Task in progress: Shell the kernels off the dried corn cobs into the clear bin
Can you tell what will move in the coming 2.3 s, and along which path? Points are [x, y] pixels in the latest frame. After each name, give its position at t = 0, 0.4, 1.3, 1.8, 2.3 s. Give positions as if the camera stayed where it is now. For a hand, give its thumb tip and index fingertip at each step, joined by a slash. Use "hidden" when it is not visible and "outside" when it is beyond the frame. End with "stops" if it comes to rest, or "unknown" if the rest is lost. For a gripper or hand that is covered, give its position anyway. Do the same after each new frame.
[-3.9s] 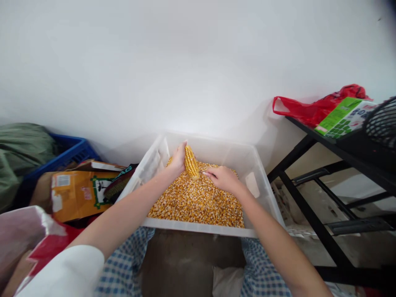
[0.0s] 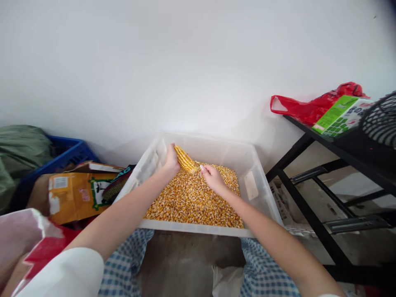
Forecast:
dried yellow corn cob: [185, 160] [187, 160] [193, 164] stops
left hand: [174, 143]/[181, 148] [176, 142]/[182, 147] [186, 143]/[193, 149] stops
right hand: [202, 168]/[202, 176] [203, 170]/[203, 176] [197, 176]/[203, 173] [198, 173]/[201, 172] [200, 169]/[203, 174]

